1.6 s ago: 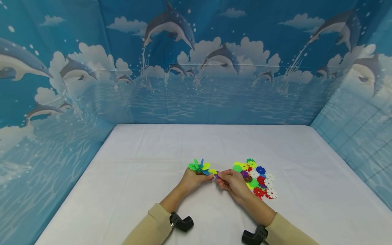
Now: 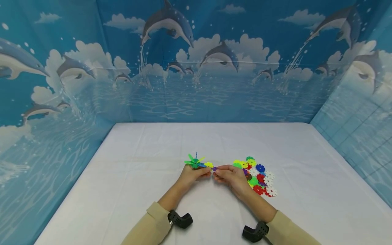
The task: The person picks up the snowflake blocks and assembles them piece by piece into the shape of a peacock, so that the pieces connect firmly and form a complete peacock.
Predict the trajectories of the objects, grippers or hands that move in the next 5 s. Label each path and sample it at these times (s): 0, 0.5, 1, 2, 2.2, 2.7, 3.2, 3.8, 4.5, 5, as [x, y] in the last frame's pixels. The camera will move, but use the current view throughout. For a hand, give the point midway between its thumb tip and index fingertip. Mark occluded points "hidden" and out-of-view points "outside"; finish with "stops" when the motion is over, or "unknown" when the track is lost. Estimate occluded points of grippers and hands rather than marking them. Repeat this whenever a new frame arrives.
dark blue snowflake block: [260, 168] [260, 168] [260, 168] [260, 168] [260, 168] [259, 165] [244, 162] [217, 164] [216, 168] [220, 164]
right hand: [222, 171] [223, 175] [222, 177] [258, 159] [264, 163] [265, 166] [249, 164] [223, 166] [221, 169] [226, 165]

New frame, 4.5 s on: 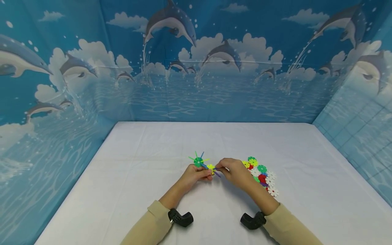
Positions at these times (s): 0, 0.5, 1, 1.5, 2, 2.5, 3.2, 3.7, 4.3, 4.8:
multicolored snowflake block assembly: [203, 164] [206, 163] [207, 163] [209, 166] [210, 167] [209, 166] [209, 166] [209, 167] [209, 169] [207, 170]
purple snowflake block: [217, 175] [222, 169] [223, 170] [225, 172] [225, 173] [224, 172] [224, 175] [224, 176] [224, 180] [224, 179]
dark blue snowflake block: [217, 168] [222, 164] [223, 165] [224, 167] [225, 166] [224, 166] [224, 168] [224, 169] [225, 173] [223, 175]
yellow snowflake block: [254, 163] [254, 163] [254, 163] [254, 163] [253, 162] [253, 162] [242, 160] [223, 161] [217, 164] [215, 166]
left hand: [217, 173] [217, 170] [212, 163] [214, 166] [216, 169] [215, 166] [216, 166] [217, 167] [218, 169] [217, 171]
right hand: [223, 169] [227, 165] [228, 166] [228, 167] [239, 164] [258, 163] [249, 158] [231, 159] [224, 162] [221, 164]

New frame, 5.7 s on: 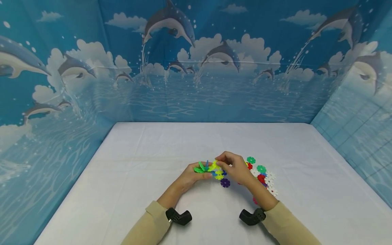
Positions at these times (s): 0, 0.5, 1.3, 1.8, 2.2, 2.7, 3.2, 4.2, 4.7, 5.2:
green snowflake block: [251, 160] [251, 160] [251, 159] [247, 157] [234, 155] [222, 159] [217, 164] stops
right hand: [222, 162] [222, 162] [256, 159] [253, 158] [240, 155] [228, 158] [223, 159] [220, 165] [241, 160] [265, 163]

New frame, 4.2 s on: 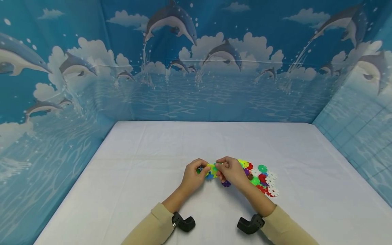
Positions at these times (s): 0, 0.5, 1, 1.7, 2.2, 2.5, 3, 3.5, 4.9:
green snowflake block: [263, 169] [263, 169] [263, 169] [260, 166] [244, 161] [233, 159] [218, 164] stops
right hand: [221, 164] [242, 159] [267, 163] [269, 167] [252, 160] [239, 158] [225, 160] [222, 161] [229, 157]

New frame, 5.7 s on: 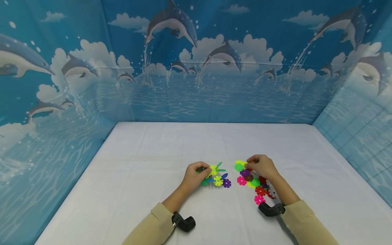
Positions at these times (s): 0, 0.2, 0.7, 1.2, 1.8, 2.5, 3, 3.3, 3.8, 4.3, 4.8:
multicolored snowflake block assembly: [213, 176] [214, 176] [214, 177] [211, 170] [208, 170] [209, 171] [210, 168] [212, 168] [211, 169] stops
dark blue snowflake block: [224, 176] [225, 178] [225, 180] [220, 171] [215, 172] [219, 171] [222, 171] [222, 173] [221, 176] [220, 179] [217, 183]
green snowflake block: [219, 165] [220, 166] [221, 167] [217, 161] hidden hidden hidden [224, 164] [222, 163] [223, 166] [223, 172]
yellow snowflake block: [244, 164] [244, 165] [241, 163] [223, 157] [214, 163] [213, 166] [219, 162] [220, 160] [219, 160] [221, 163] [222, 166]
red snowflake block: [250, 167] [250, 167] [250, 167] [250, 167] [250, 167] [250, 167] [250, 167] [250, 167] [250, 167] [249, 166] [240, 163]
left hand: [217, 170] [218, 171] [219, 171] [216, 166] [215, 167] [217, 169] [218, 165] [215, 163] stops
right hand: [253, 164] [253, 165] [249, 162] [232, 155] [220, 162] [219, 162] [226, 158] [234, 153] [253, 161] [256, 167] [249, 162]

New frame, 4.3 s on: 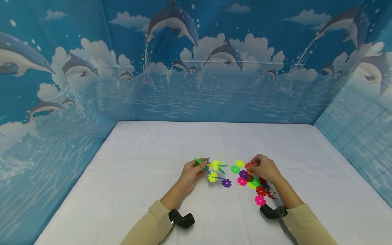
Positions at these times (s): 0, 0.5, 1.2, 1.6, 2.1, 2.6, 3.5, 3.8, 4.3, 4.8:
dark blue snowflake block: [220, 179] [217, 183] [217, 186] [211, 186] [214, 184] stops
yellow snowflake block: [216, 165] [216, 169] [217, 171] [215, 173] [215, 173] [216, 173] [215, 168] stops
green snowflake block: [222, 171] [220, 176] [220, 179] [217, 182] hidden hidden [220, 175] [221, 173] stops
green snowflake block: [224, 166] [223, 171] [224, 175] hidden hidden hidden [223, 170] [223, 169] [223, 168] [223, 165]
yellow snowflake block: [221, 163] [223, 166] [225, 169] [223, 173] hidden hidden [221, 164] [222, 162] [221, 163] hidden
red snowflake block: [249, 166] [241, 163] [220, 160] [218, 162] [216, 163] [215, 163] [211, 157] [212, 158] [211, 158] [208, 158]
right hand: [256, 167] [249, 162] [229, 159] [226, 160] [224, 162] [222, 162] [246, 155] [263, 158] [276, 172] [279, 177]

